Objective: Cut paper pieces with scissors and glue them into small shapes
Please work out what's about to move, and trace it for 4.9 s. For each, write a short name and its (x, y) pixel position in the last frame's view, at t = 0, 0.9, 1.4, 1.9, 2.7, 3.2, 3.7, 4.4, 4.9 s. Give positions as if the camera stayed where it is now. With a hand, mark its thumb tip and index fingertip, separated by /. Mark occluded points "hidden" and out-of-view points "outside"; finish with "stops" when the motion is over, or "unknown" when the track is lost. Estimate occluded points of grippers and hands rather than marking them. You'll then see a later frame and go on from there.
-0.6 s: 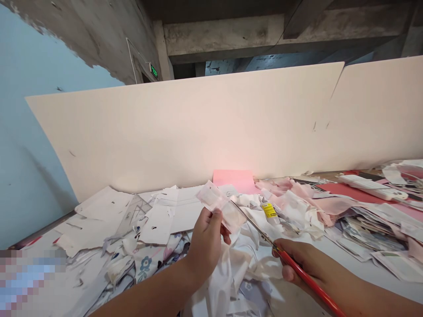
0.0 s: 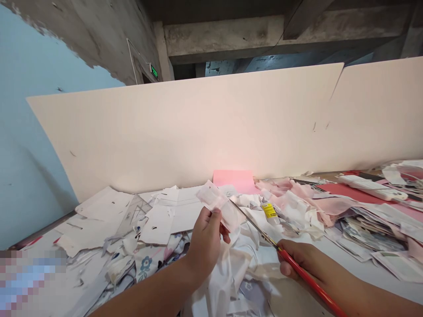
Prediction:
red and yellow handled scissors: (282, 253) (279, 251) (280, 252) (281, 252) (279, 252) (281, 252) (283, 250) (296, 234) (306, 231)
small pale pink paper piece: (221, 207) (228, 212) (230, 212) (231, 214) (239, 223) (241, 224) (239, 222) (263, 265) (258, 241)
left hand: (218, 208)/(221, 221) (227, 215)/(229, 225) (229, 216)/(231, 225) (230, 217)/(231, 227) (238, 223)/(240, 231) (239, 224)/(240, 231) (236, 224)/(239, 231) (247, 255)/(252, 242) (265, 260)/(268, 262)
right hand: (275, 260)/(294, 273) (278, 263)/(287, 270) (275, 263)/(290, 270) (274, 261)/(296, 273) (276, 264)/(285, 268) (274, 261)/(290, 269) (274, 258)/(293, 269) (279, 247)/(282, 243) (279, 235)/(288, 234)

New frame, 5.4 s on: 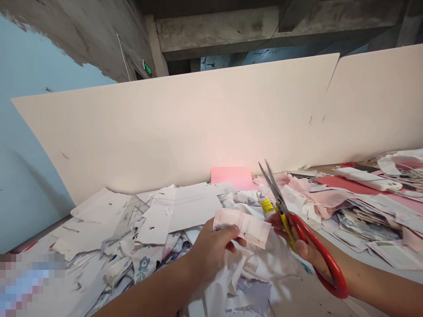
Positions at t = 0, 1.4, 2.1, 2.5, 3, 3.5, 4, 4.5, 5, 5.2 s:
small pale pink paper piece: (242, 227) (222, 208) (224, 210) (223, 211) (224, 210) (223, 209) (227, 213) (232, 219) (236, 222) (235, 222)
left hand: (237, 227)/(243, 232) (230, 214)/(229, 219) (235, 218)/(234, 223) (233, 218)/(233, 222) (233, 217)/(232, 221) (233, 217)/(231, 223) (238, 221)/(236, 224) (243, 226)/(241, 229) (244, 227)/(245, 237) (236, 220)/(242, 238)

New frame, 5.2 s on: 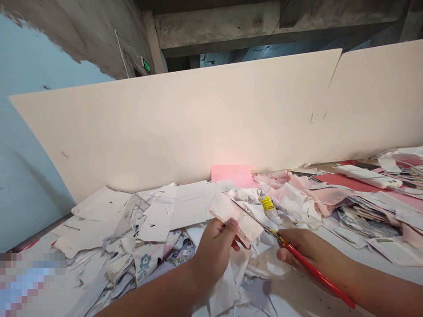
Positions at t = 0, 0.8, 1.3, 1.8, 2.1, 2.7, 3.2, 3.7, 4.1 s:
small pale pink paper piece: (236, 219) (235, 220) (243, 228) (246, 233) (246, 232) (245, 231) (240, 226) (229, 218) (228, 218)
left hand: (237, 218)/(243, 235) (230, 214)/(243, 237) (241, 220)/(249, 257) (244, 224)/(257, 264) (242, 225)/(253, 260) (241, 223)/(253, 256) (235, 219)/(245, 251) (225, 211)/(231, 236) (227, 211)/(231, 235)
right hand: (272, 252)/(294, 256) (274, 258)/(291, 261) (277, 263)/(280, 259) (275, 259)/(281, 262) (274, 261)/(288, 266) (273, 255)/(292, 264) (279, 258)/(282, 258) (274, 260)/(285, 262) (272, 257)/(288, 261)

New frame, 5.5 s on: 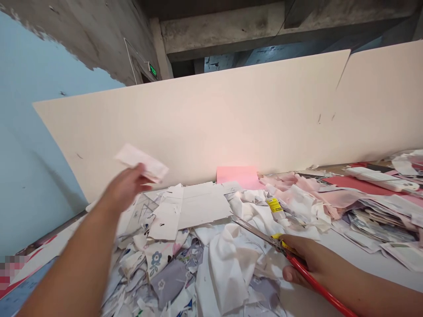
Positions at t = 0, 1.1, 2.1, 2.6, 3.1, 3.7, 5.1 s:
red and yellow handled scissors: (286, 253) (291, 243) (287, 240) (295, 242) (291, 242) (291, 245) (292, 245)
small pale pink paper piece: (142, 164) (232, 218) (218, 210) (217, 210) (231, 222) (238, 227) (242, 229)
left hand: (160, 168)/(166, 178) (238, 222)/(244, 233) (225, 207)/(234, 222) (223, 207)/(233, 227) (234, 220)/(240, 241) (239, 221)/(241, 246) (243, 225)/(247, 252)
right hand: (281, 268)/(295, 269) (283, 250)/(296, 247) (279, 249)/(288, 243) (285, 244)/(297, 243) (281, 247)/(296, 245) (280, 250)/(294, 249) (283, 251)/(293, 251)

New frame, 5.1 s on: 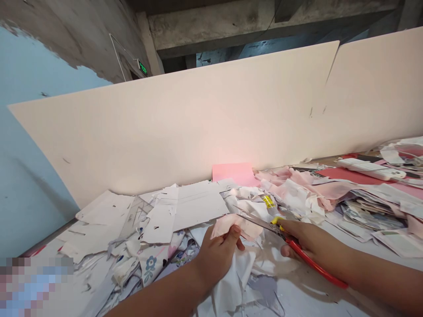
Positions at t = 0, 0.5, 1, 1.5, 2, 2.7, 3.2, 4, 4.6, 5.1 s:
left hand: (237, 223)/(243, 250) (237, 224)/(244, 251) (236, 223)/(245, 252) (235, 222)/(242, 250) (238, 225)/(244, 252) (238, 225)/(244, 254) (236, 223)/(243, 253) (241, 227)/(247, 257) stops
right hand: (279, 246)/(288, 245) (280, 245)/(294, 248) (283, 242)/(294, 249) (279, 243)/(285, 236) (278, 249)/(287, 241) (278, 248)/(292, 246) (277, 239)/(295, 243) (278, 250)/(283, 241) (278, 248)/(290, 247) (276, 247)/(293, 249)

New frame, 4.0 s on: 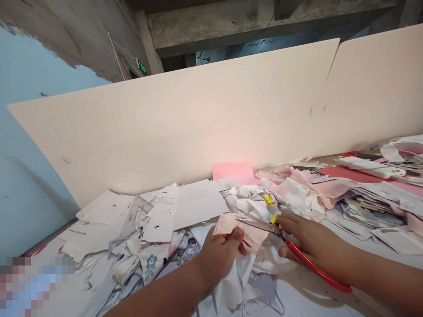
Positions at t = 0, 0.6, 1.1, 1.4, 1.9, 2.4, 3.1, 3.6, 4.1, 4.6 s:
small pale pink paper piece: (241, 229) (241, 229) (240, 228) (240, 227) (244, 232) (249, 240) stops
left hand: (241, 226)/(247, 255) (241, 226)/(247, 256) (241, 226)/(248, 256) (240, 225)/(247, 255) (244, 228)/(247, 257) (250, 234)/(250, 257) (250, 236)/(252, 263) (251, 235)/(254, 259) (252, 237)/(254, 267) (252, 235)/(251, 265)
right hand: (277, 248)/(283, 239) (278, 246)/(290, 245) (276, 245)/(293, 247) (276, 241)/(295, 247) (280, 254)/(277, 235) (276, 253)/(273, 235) (281, 253)/(286, 250) (277, 244)/(293, 249) (279, 257)/(276, 239) (275, 253)/(277, 241)

